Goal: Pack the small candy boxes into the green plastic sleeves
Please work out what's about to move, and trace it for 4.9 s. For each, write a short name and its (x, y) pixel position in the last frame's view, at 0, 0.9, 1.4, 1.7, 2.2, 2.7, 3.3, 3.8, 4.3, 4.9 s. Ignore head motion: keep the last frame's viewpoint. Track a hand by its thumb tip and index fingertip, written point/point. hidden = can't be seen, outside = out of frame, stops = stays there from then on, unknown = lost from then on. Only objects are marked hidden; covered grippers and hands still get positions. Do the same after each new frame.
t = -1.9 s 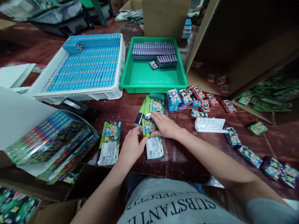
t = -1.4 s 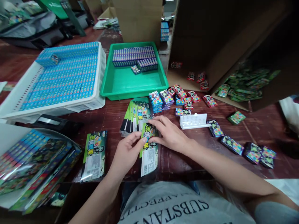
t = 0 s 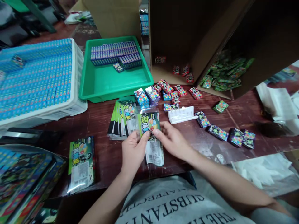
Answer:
green plastic sleeve: (152, 137) (145, 137) (154, 156) (154, 158) (154, 160) (148, 160) (127, 138) (140, 150) (152, 150) (153, 147)
blue candy box: hidden hidden hidden hidden (139, 96) (139, 96) (143, 90) (168, 148) hidden hidden
left hand: (148, 132)/(148, 130) (135, 127)/(121, 118) (148, 142)/(146, 132) (141, 136)/(142, 131) (146, 136)/(146, 138) (149, 140)/(146, 140) (112, 121)/(116, 125) (124, 138)/(125, 140) (137, 138)/(136, 140) (137, 133)/(136, 134)
right hand: (156, 128)/(156, 124) (161, 145)/(160, 144) (162, 137)/(160, 130) (162, 137)/(158, 130) (155, 134)/(156, 135) (149, 117)/(143, 102) (145, 106)/(137, 87) (168, 162)/(163, 141) (188, 163)/(181, 139) (186, 158)/(182, 137)

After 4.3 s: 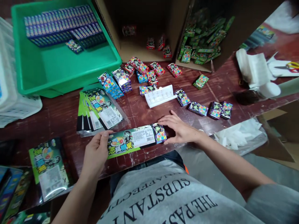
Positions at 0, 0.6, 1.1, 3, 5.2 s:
green plastic sleeve: (131, 140) (131, 137) (130, 130) (148, 127) (137, 131)
purple candy box: (160, 133) (160, 129) (158, 124) hidden hidden
red candy box: hidden hidden hidden (181, 107) (160, 126)
green candy box: (201, 82) (201, 82) (201, 82) (201, 82) (177, 121)
left hand: (108, 132)/(111, 133) (107, 126)/(110, 127) (106, 117)/(109, 120) (122, 116)/(125, 119) (117, 119)/(117, 121)
right hand: (167, 146)/(159, 124) (165, 142)/(159, 122) (162, 138)/(156, 114) (188, 110)/(190, 99) (184, 135)/(184, 109)

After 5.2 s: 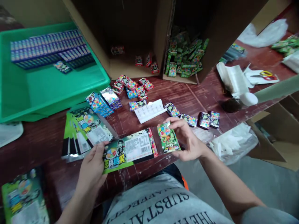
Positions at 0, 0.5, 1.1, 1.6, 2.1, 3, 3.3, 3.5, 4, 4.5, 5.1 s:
green plastic sleeve: (128, 151) (121, 160) (121, 165) (116, 164) (116, 165) (126, 153) (145, 157) (145, 165) (149, 162) (150, 159) (151, 152)
red candy box: (152, 142) (146, 146) (144, 149) (142, 150) (144, 153) hidden hidden hidden hidden hidden hidden
green candy box: (168, 138) (165, 131) (148, 151) (151, 167) (149, 160) hidden hidden hidden hidden hidden hidden
left hand: (106, 142)/(107, 142) (90, 158)/(96, 156) (91, 163)/(96, 162) (89, 160)/(92, 158) (88, 160)/(92, 158) (86, 156)/(105, 152) unknown
right hand: (174, 155)/(172, 129) (164, 136)/(165, 133) (156, 159)/(143, 141) (163, 180)/(145, 152) (160, 173)/(144, 148) (150, 152)/(147, 138) (155, 143)/(151, 129) (149, 150)/(148, 131) (157, 143)/(154, 134) (154, 138)/(155, 138) (147, 106)/(142, 105)

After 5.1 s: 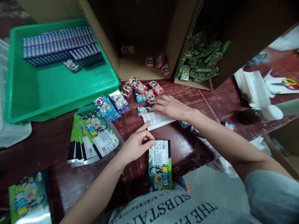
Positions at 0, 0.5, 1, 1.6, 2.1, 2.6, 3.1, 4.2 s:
green plastic sleeve: (160, 165) (159, 165) (162, 175) (139, 182) (115, 186) outside outside hidden
green plastic sleeve: hidden hidden hidden hidden (102, 131) (102, 131) (102, 131) (101, 138)
white paper slip: (158, 119) (155, 122) (164, 153) hidden hidden hidden hidden hidden
left hand: (155, 142)/(153, 143) (153, 143)/(152, 143) (156, 156)/(155, 154) (136, 187)/(144, 157) (88, 216)/(77, 201) outside outside unknown
right hand: (157, 113)/(152, 110) (169, 127)/(163, 118) (164, 155)/(154, 129) (178, 164)/(176, 139) (142, 175)/(148, 171) outside/(57, 200) outside (101, 172)/(105, 152)

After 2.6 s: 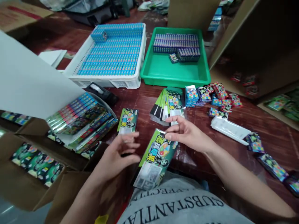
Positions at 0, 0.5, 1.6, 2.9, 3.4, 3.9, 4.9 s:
green plastic sleeve: (156, 159) (160, 156) hidden hidden (160, 114) stops
green plastic sleeve: (175, 105) (175, 105) (176, 110) hidden (219, 146) (221, 153) (235, 154)
left hand: (144, 157)/(138, 144) (158, 143)/(158, 136) unknown
right hand: (169, 137)/(170, 124) (164, 137)/(164, 136) (172, 130)/(178, 120) unknown

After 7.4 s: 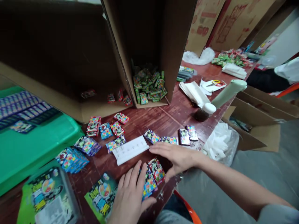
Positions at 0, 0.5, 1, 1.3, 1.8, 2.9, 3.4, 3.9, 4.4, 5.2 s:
green plastic sleeve: (104, 198) (104, 198) (104, 198) (117, 208) (116, 221) outside outside (116, 222) (120, 219) (133, 212)
blue candy box: (149, 182) (143, 185) (150, 184) (145, 184) (143, 185) (139, 198) hidden hidden hidden hidden
red candy box: (157, 170) (157, 170) (157, 170) (157, 170) hidden (157, 182) (153, 187) (151, 188) (149, 192) hidden
purple candy box: hidden (150, 174) (156, 174) (155, 174) (155, 181) (147, 187) (147, 195) (145, 191) hidden hidden
green candy box: (143, 98) (143, 97) (174, 160) (176, 163) (169, 159) hidden hidden hidden (156, 184) (137, 170)
left hand: (148, 194)/(146, 165) (148, 189)/(144, 161) (159, 186)/(152, 160) (141, 223)/(147, 174) outside/(140, 200) outside/(126, 193) outside/(130, 190) (140, 218)/(131, 188) (143, 215)/(134, 184) (145, 196)/(121, 178)
right hand: (165, 178)/(150, 148) (145, 102)/(145, 98) (179, 166)/(183, 163) (182, 182)/(168, 155) (163, 203)/(143, 180) (163, 208)/(140, 179) (157, 208)/(141, 190) (153, 211)/(139, 186) (156, 208)/(140, 185) (150, 188)/(143, 166)

